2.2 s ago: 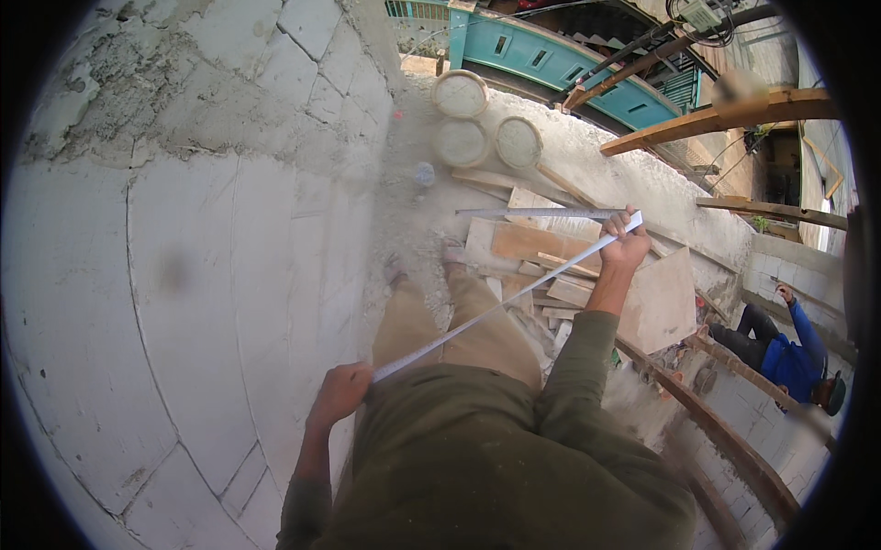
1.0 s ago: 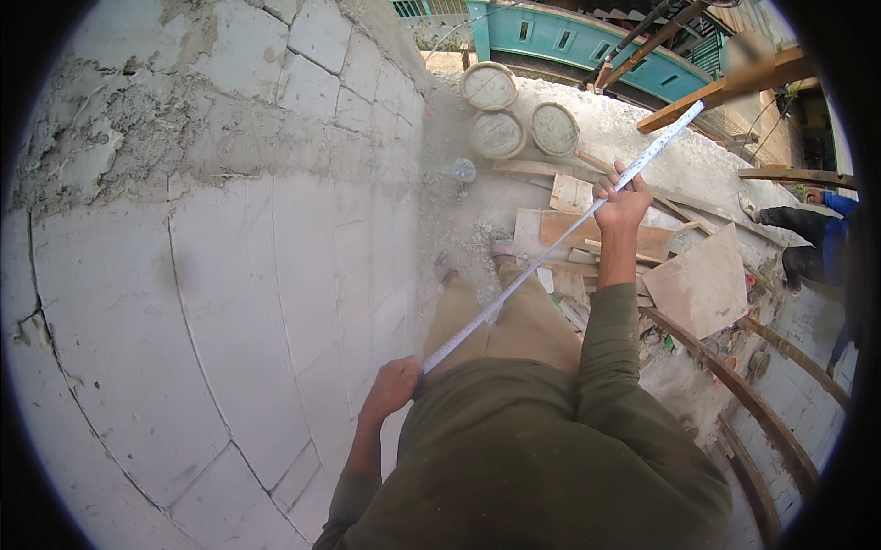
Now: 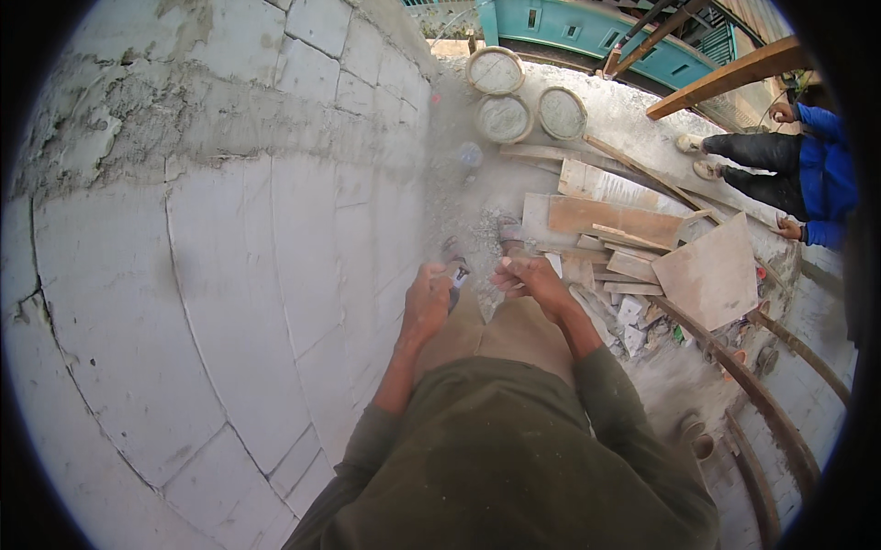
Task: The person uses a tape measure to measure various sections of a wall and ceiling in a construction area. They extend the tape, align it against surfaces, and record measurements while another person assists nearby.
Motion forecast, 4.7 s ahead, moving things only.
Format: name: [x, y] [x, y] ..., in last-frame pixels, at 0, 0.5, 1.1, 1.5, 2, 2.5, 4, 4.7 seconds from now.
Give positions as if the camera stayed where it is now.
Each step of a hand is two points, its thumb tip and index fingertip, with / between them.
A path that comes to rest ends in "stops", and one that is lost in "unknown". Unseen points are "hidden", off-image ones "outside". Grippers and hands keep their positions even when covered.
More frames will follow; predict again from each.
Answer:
orange and black tape measure: [453, 291] [488, 341] [500, 427] [494, 440] [504, 455] hidden [508, 519] [528, 518]
left hand: [444, 280]/[444, 272] [494, 308]/[492, 290] [501, 361]/[508, 339] [491, 361]/[497, 344] [483, 360]/[489, 348] outside [530, 458]/[531, 447] [577, 451]/[578, 441]
right hand: [506, 259]/[498, 273] [509, 305]/[490, 294] [526, 406]/[516, 392] [513, 413]/[507, 414] [494, 429]/[497, 430] [498, 461]/[493, 461] [504, 489]/[498, 482] [517, 488]/[510, 484]

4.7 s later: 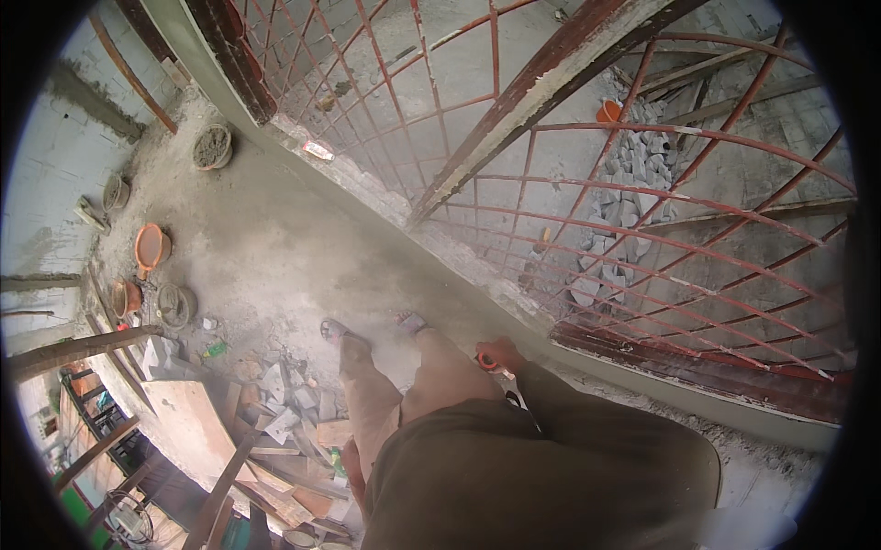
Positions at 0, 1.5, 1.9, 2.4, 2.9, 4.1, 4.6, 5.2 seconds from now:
orange and black tape measure: [487, 360] [351, 168] [344, 173] stops
left hand: [362, 441]/[359, 439] [346, 425]/[358, 428] [347, 389]/[358, 391] [356, 403]/[356, 398] outside outside outside [410, 377]/[419, 368]
right hand: [481, 346]/[486, 353] [374, 184]/[388, 193] [384, 218]/[393, 211] [350, 229]/[351, 221] [332, 325]/[332, 310] [285, 297]/[283, 289] [282, 344]/[275, 329] outside

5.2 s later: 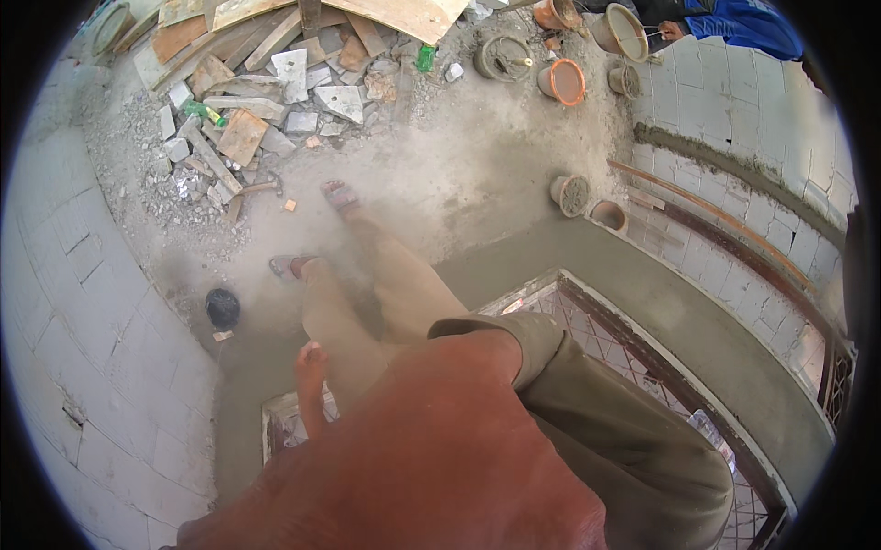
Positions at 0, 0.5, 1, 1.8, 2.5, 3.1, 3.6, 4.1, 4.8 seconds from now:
left hand: [314, 345]/[312, 343] [294, 339]/[296, 335] [312, 346]/[313, 342] [270, 333]/[268, 281] [353, 412]/[360, 396] [653, 505]/[637, 496] [746, 395]/[734, 390] [806, 235]/[799, 246] [807, 158]/[805, 163]

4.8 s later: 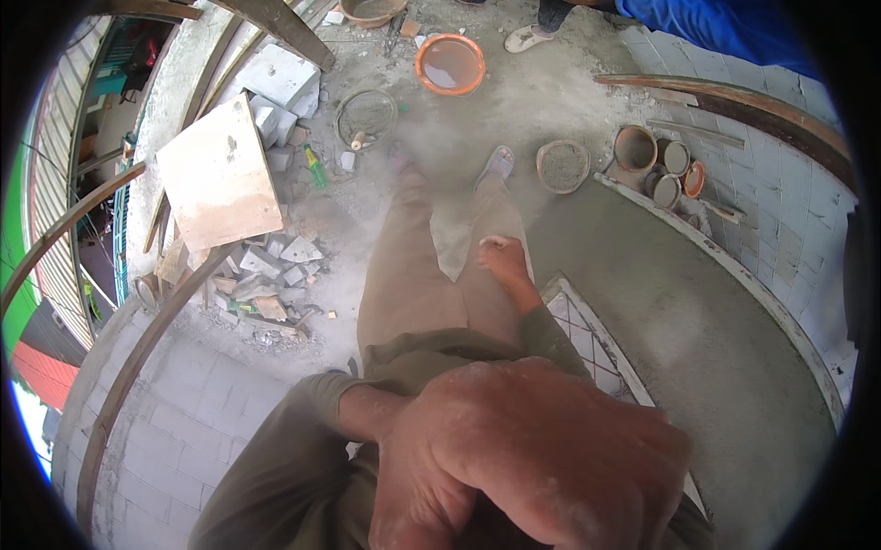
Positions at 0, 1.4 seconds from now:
left hand: outside [420, 230]/[404, 232]
right hand: [487, 238]/[480, 241] [475, 124]/[472, 116]

